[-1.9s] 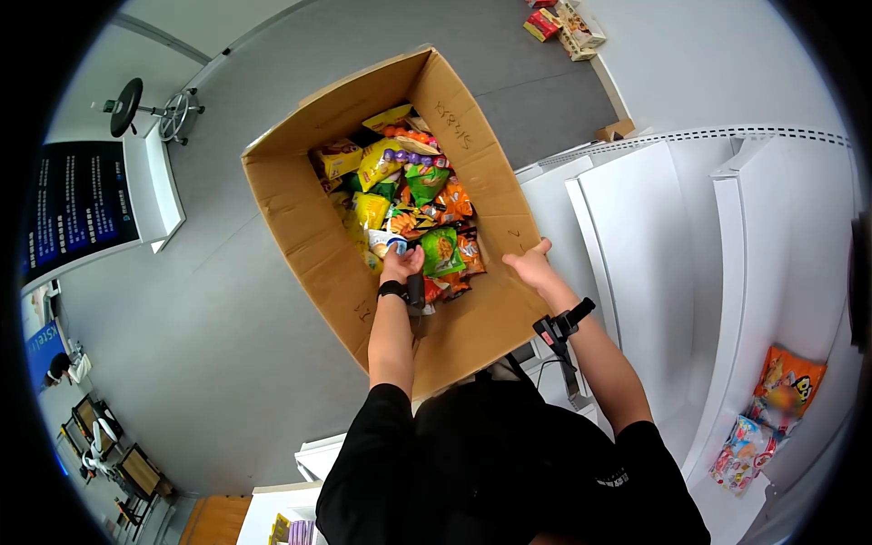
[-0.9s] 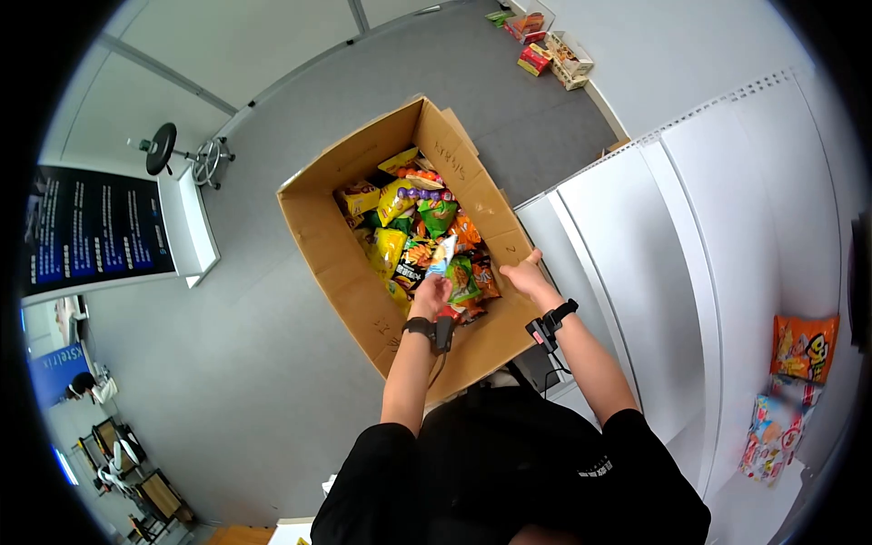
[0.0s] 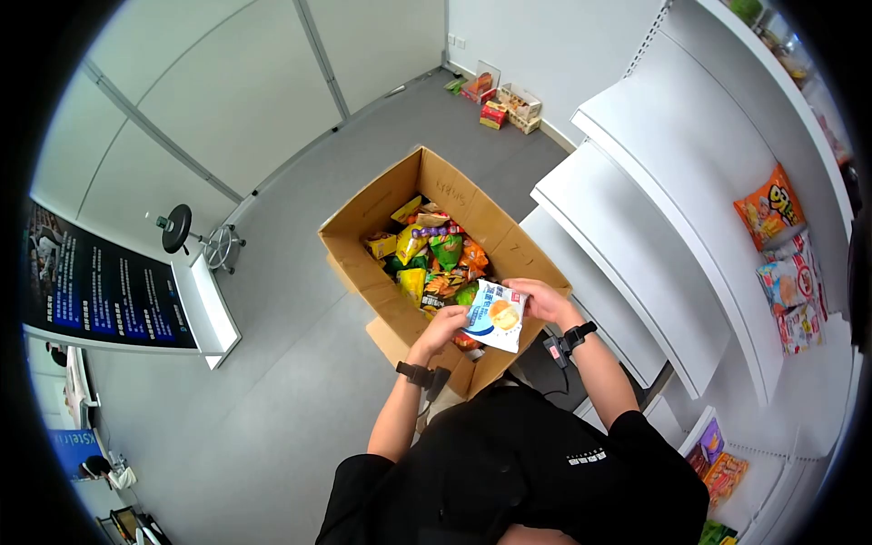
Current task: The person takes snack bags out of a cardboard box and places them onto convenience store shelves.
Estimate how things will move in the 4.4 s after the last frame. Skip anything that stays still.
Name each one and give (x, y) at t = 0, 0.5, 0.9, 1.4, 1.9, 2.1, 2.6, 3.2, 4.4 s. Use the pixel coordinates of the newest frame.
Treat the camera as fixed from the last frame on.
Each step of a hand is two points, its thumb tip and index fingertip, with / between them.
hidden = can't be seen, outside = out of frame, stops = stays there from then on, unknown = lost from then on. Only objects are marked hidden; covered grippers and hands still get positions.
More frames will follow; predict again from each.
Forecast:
white and blue snack packet: (495, 315) (482, 341) (511, 342) (566, 438) outside outside outside stops
left hand: (469, 319)/(462, 325) (454, 318)/(461, 322) (489, 344)/(498, 340) (545, 415)/(549, 410) (557, 523)/(560, 518) outside outside outside (555, 470)/(554, 471)
right hand: (514, 282)/(504, 284) (512, 336)/(507, 324) (534, 352)/(532, 335) (584, 447)/(582, 427) outside/(562, 537) outside outside outside outside

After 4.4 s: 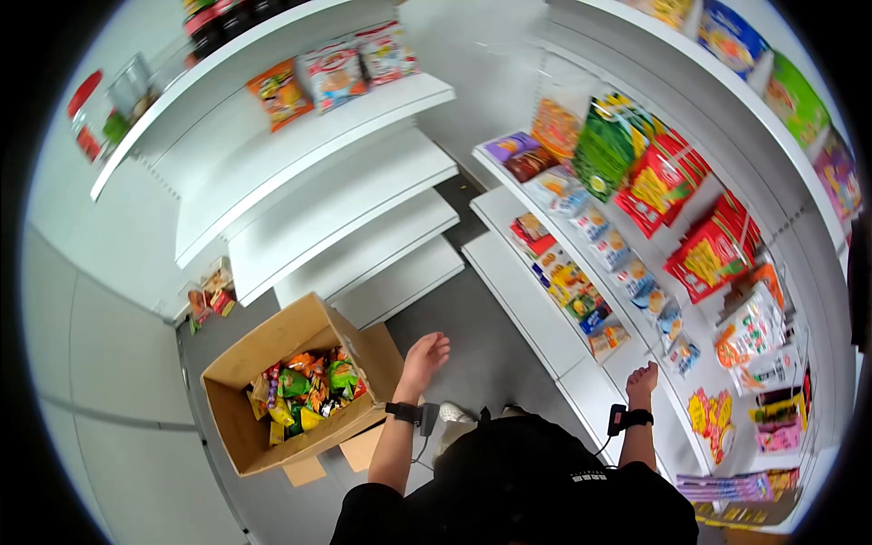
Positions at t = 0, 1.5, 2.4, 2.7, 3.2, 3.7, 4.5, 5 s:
yellow Lay's chip bag: hidden (325, 407) (325, 407) (325, 407) (326, 413) (327, 418) (269, 353) (250, 292)
left hand: (432, 336)/(440, 336) (337, 396)/(343, 391) (329, 402)/(338, 400) (318, 405)/(332, 408) (310, 400)/(318, 405) (322, 407)/(330, 420) (267, 371)/(273, 363) (233, 319)/(242, 309)
right hand: (651, 359)/(648, 372) (403, 226)/(414, 229) (318, 263)/(326, 261) (306, 274)/(313, 273) (302, 297)/(310, 305) (300, 298)/(309, 305) (296, 298)/(304, 306) (276, 284)/(276, 283)

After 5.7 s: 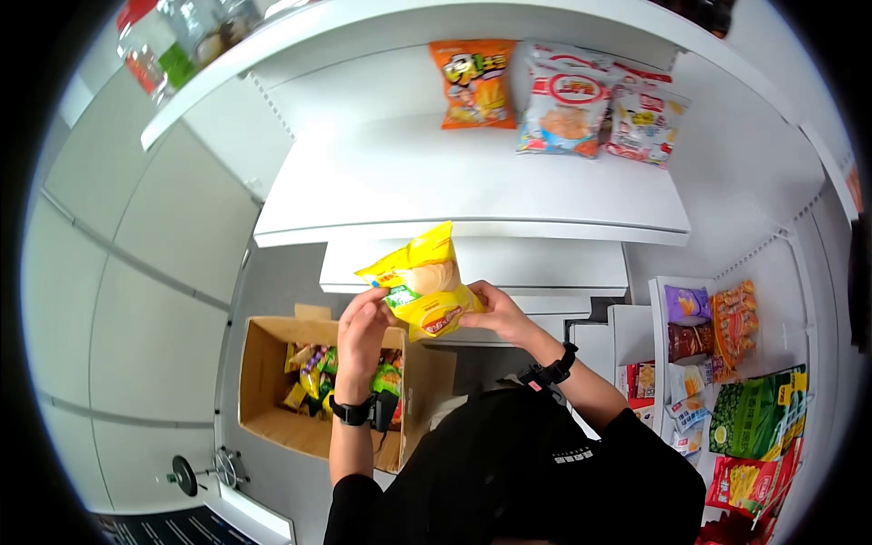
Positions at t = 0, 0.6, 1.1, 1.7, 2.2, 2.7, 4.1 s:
yellow Lay's chip bag: (422, 282) (447, 173) (402, 98) stops
left hand: (369, 306)/(384, 290) (459, 220)/(444, 203) (412, 119)/(408, 114) (411, 100)/(408, 100) (405, 99)/(405, 99) (403, 98)/(399, 99) (324, 410)/(334, 410)
right hand: (461, 320)/(459, 296) (495, 225)/(493, 210) (494, 184)/(490, 177) (498, 183)/(487, 181) (498, 183)/(487, 181) (498, 186)/(486, 183) (464, 210)/(451, 212)

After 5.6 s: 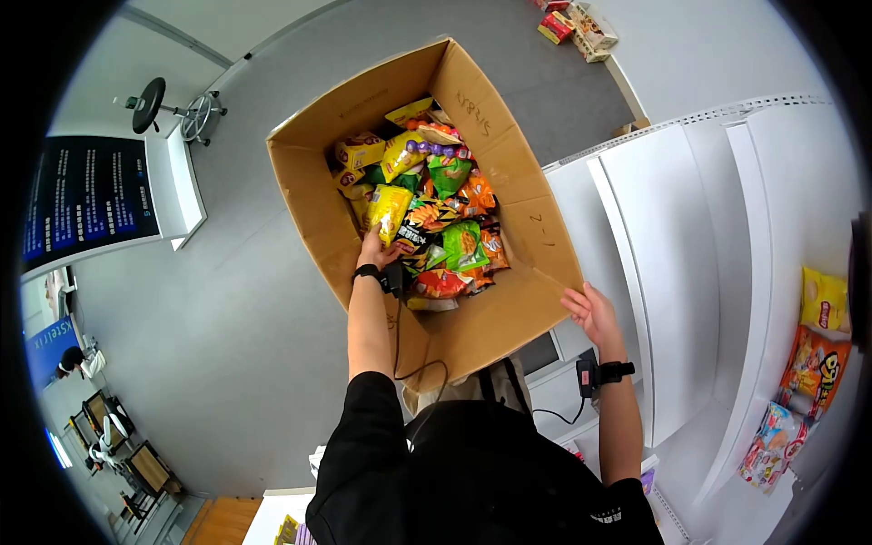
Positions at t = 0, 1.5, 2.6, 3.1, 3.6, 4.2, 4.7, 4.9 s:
yellow Lay's chip bag: (388, 213) (500, 241) (551, 308) (650, 307) (800, 352) (811, 299) (810, 284) (817, 302)
left hand: (379, 221)/(381, 230) (489, 249)/(503, 253) (548, 293)/(558, 314) (578, 307)/(593, 305) (620, 346)/(628, 348) (605, 343)/(613, 348) (599, 335)/(606, 339) (596, 336)/(605, 341)
right hand: (589, 283)/(579, 285) (586, 290)/(580, 288) (564, 348)/(590, 306) (647, 383)/(658, 352) (781, 443)/(796, 412) (804, 345)/(809, 329) (807, 335)/(809, 320) (807, 368)/(807, 361)

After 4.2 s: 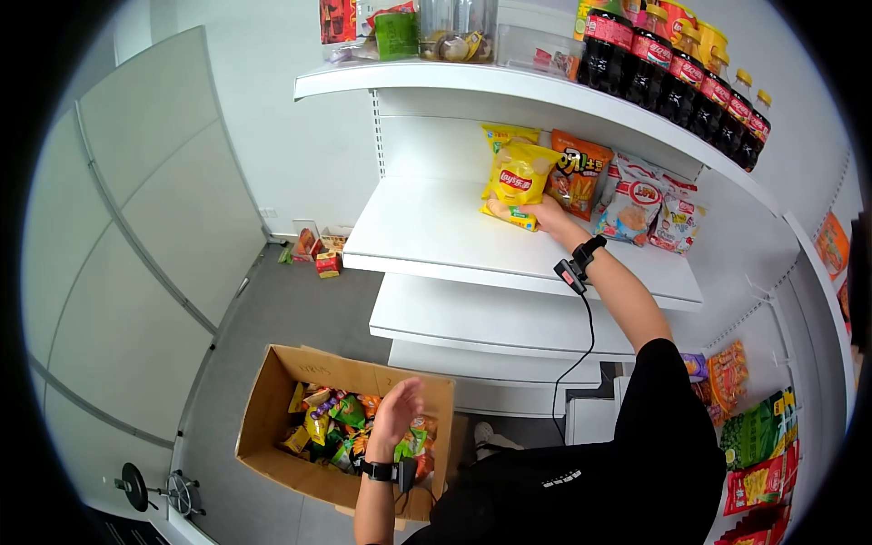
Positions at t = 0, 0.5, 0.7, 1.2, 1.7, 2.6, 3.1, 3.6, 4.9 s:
orange-red chip bag: (424, 465) (424, 465) (424, 465) (424, 465) (424, 465) (424, 465) (424, 465) (408, 461) (409, 429)
left hand: (400, 384)/(416, 381) (401, 385)/(417, 382) (401, 387)/(416, 384) (393, 398)/(405, 395) (368, 434)/(378, 431) (348, 461)/(356, 461) (353, 463)/(356, 470) (385, 459)/(389, 468) (396, 441)/(400, 441)
right hand: (519, 208)/(516, 199) (520, 202)/(517, 195) (527, 209)/(526, 208) (524, 261)/(519, 251) (431, 366)/(437, 359) (418, 383)/(426, 381) (421, 383)/(431, 374) stops

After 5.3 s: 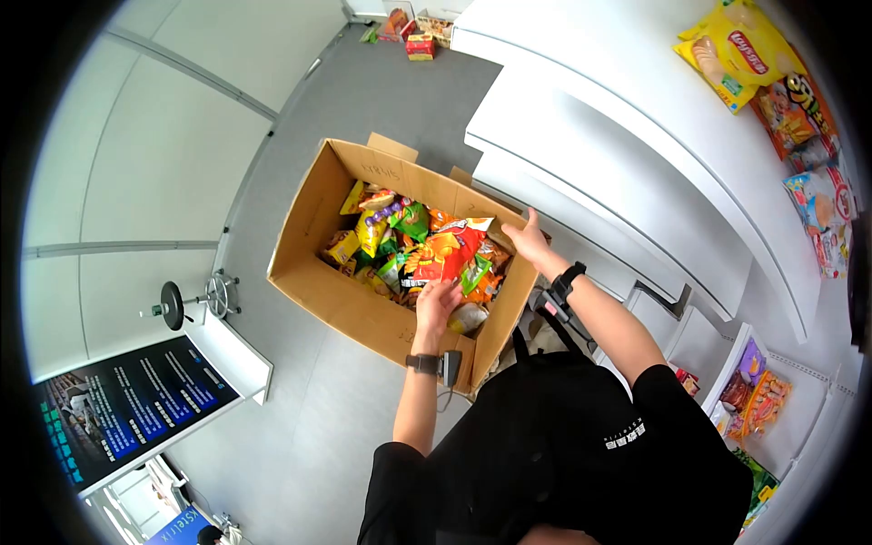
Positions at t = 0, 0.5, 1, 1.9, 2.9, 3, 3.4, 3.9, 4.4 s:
orange-red chip bag: (448, 252) (479, 236) (547, 243) (683, 304) (836, 173) (821, 148) (793, 127) (798, 126) (791, 120)
left hand: (445, 282)/(444, 282) (477, 295)/(479, 290) (481, 284)/(474, 256) (628, 323)/(629, 288) (612, 304)/(608, 267) (606, 302)/(603, 267) (592, 296)/(588, 262) (583, 289)/(581, 262) (570, 290)/(572, 265)
right hand: (505, 226)/(530, 211) (486, 231)/(485, 220) (554, 247)/(561, 208) (693, 325)/(703, 283) unknown

